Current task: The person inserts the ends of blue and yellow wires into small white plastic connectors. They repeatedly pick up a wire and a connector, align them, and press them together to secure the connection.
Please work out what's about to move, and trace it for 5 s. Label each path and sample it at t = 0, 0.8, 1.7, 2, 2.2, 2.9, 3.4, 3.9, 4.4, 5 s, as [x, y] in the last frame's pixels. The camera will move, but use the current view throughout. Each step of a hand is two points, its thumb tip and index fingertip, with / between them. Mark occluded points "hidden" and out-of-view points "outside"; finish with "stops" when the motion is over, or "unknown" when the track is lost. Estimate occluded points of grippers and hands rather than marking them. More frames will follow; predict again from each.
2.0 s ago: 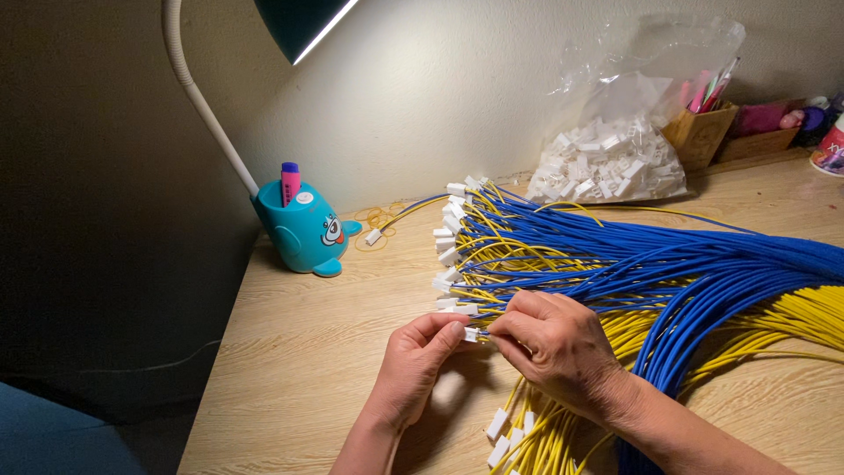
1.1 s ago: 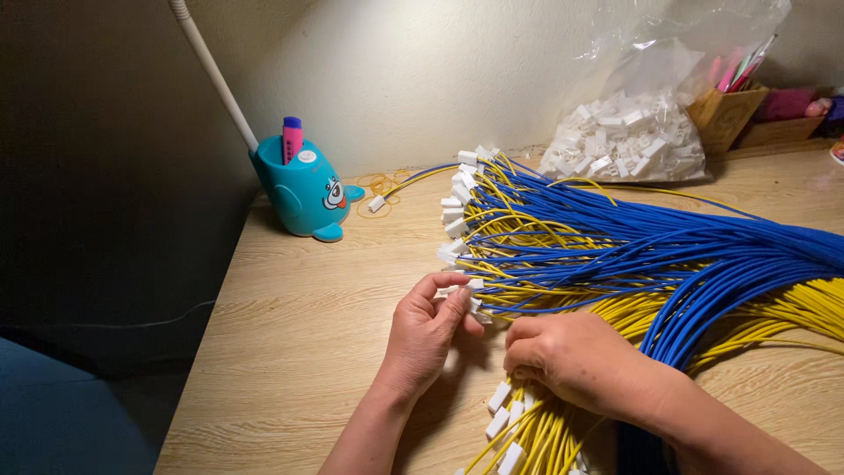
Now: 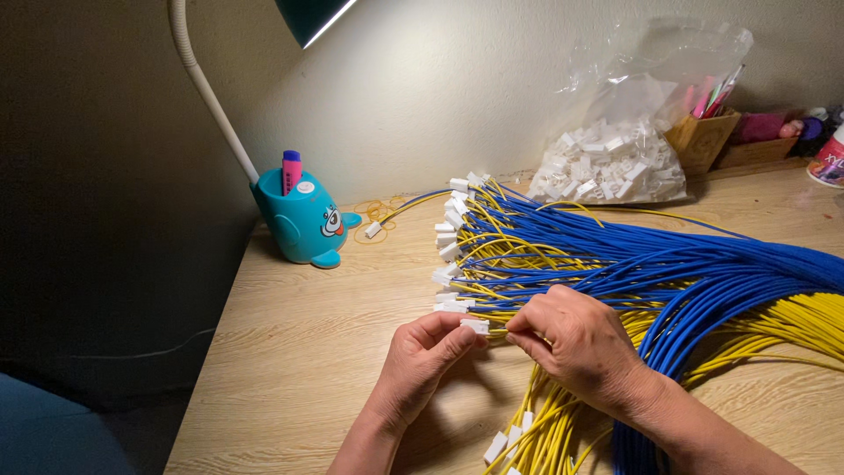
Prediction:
blue wire with metal terminal: hidden [623, 436] [531, 344] [503, 338] [503, 332] stops
right hand: [511, 332]/[520, 333] [626, 452]/[618, 453] [555, 342]/[533, 338] [511, 338]/[513, 337] [511, 331]/[516, 331] [508, 326]/[519, 330] [508, 331]/[515, 336] [511, 331]/[519, 339] [509, 330]/[515, 337] [505, 330]/[512, 336]

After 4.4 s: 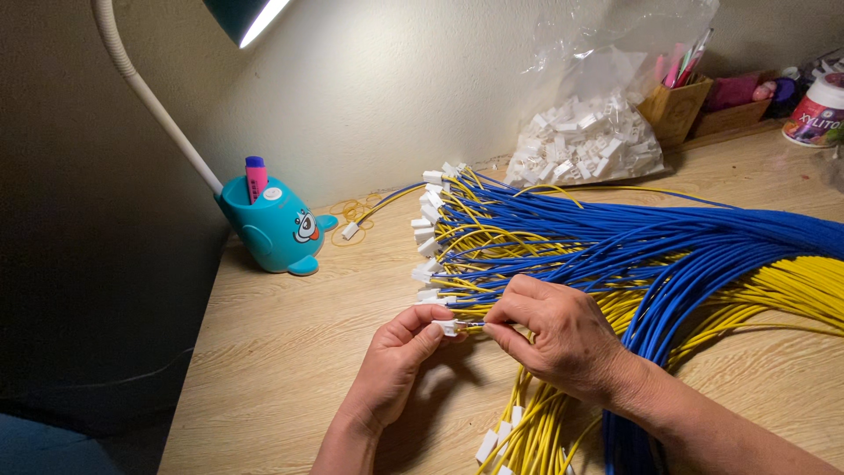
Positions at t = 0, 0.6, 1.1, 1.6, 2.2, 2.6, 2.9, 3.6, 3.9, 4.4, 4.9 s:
white connector with yellow wire: hidden hidden hidden hidden hidden hidden hidden [420, 402] [430, 338] [436, 318] [440, 321]
left hand: [441, 329]/[450, 318] [441, 328]/[450, 318] [442, 329]/[449, 318] [441, 330]/[451, 320] [443, 329]/[453, 320] [457, 334]/[463, 329] [456, 325]/[464, 312] [455, 345]/[468, 327] [411, 309]/[460, 318] [425, 315]/[442, 311] [438, 328]/[446, 307]
right hand: [489, 325]/[495, 331] [484, 325]/[492, 331] [485, 325]/[492, 331] [491, 322]/[497, 330] [487, 323]/[495, 333] [470, 332]/[484, 335] [473, 330]/[484, 328] [503, 377]/[507, 378] [518, 328]/[509, 330] [517, 341]/[510, 341] [604, 413]/[605, 419]

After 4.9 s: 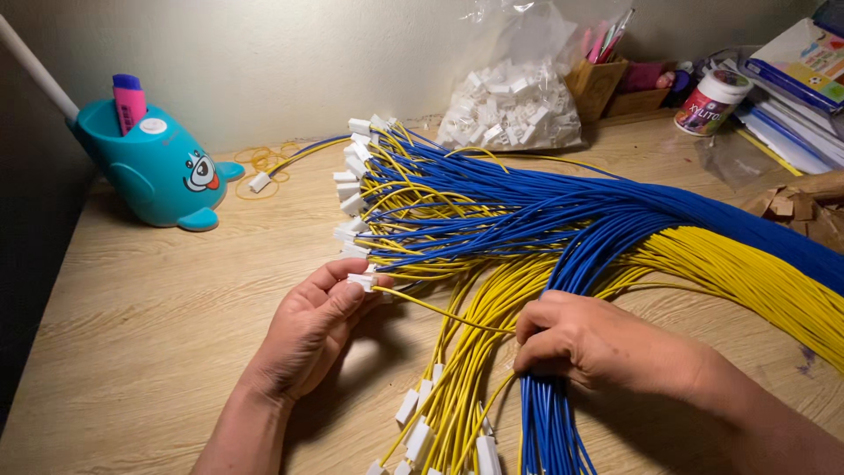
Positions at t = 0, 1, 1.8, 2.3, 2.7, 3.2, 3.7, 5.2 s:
white connector with yellow wire: [361, 281] [371, 286] [364, 284] [378, 291] [380, 297] [350, 269] hidden hidden
blue wire with metal terminal: hidden [397, 293] [401, 285] [398, 291] [396, 295] [385, 263] hidden hidden
left hand: [359, 288]/[369, 267] [366, 291]/[372, 274] [361, 290]/[364, 274] [373, 295]/[371, 278] [383, 305]/[382, 289] [353, 269]/[341, 260] [383, 291]/[385, 271] [357, 280]/[372, 260]
right hand: [519, 367]/[520, 372] [408, 293]/[412, 293] [411, 286]/[426, 287] [404, 286]/[424, 295] [394, 294]/[413, 298] [423, 371]/[421, 376] [407, 387]/[411, 382] [449, 277]/[455, 299]

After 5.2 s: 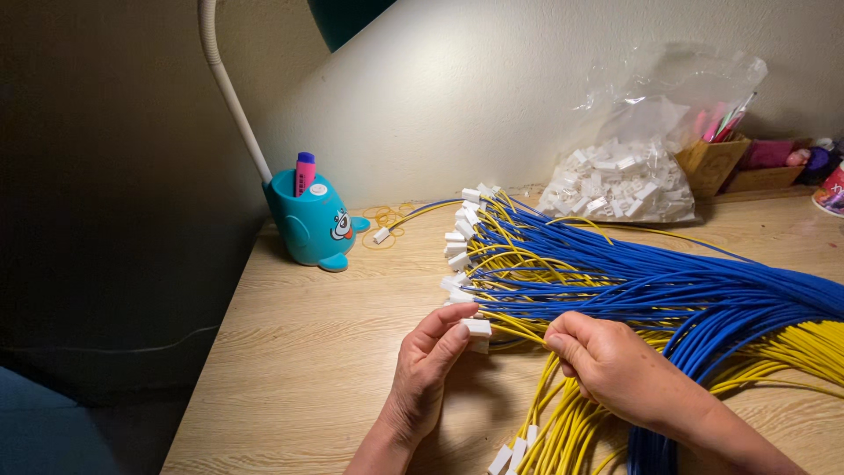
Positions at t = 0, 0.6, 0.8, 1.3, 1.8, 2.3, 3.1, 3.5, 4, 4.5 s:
white connector with yellow wire: [476, 327] [474, 333] [473, 336] [477, 337] [449, 333] [472, 336] stops
blue wire with metal terminal: hidden hidden hidden hidden hidden hidden [516, 357] [501, 339] stops
left hand: [466, 328]/[479, 312] [465, 325]/[474, 318] [467, 319]/[476, 321] [469, 317]/[474, 329] [439, 316]/[450, 320] [461, 318]/[472, 322] [468, 316]/[474, 326] stops
right hand: [548, 338]/[552, 360] [536, 361]/[541, 374] [539, 374]/[546, 378] [665, 410]/[668, 391] [682, 406]/[694, 401] outside [509, 367]/[505, 365] [509, 340]/[509, 344] stops

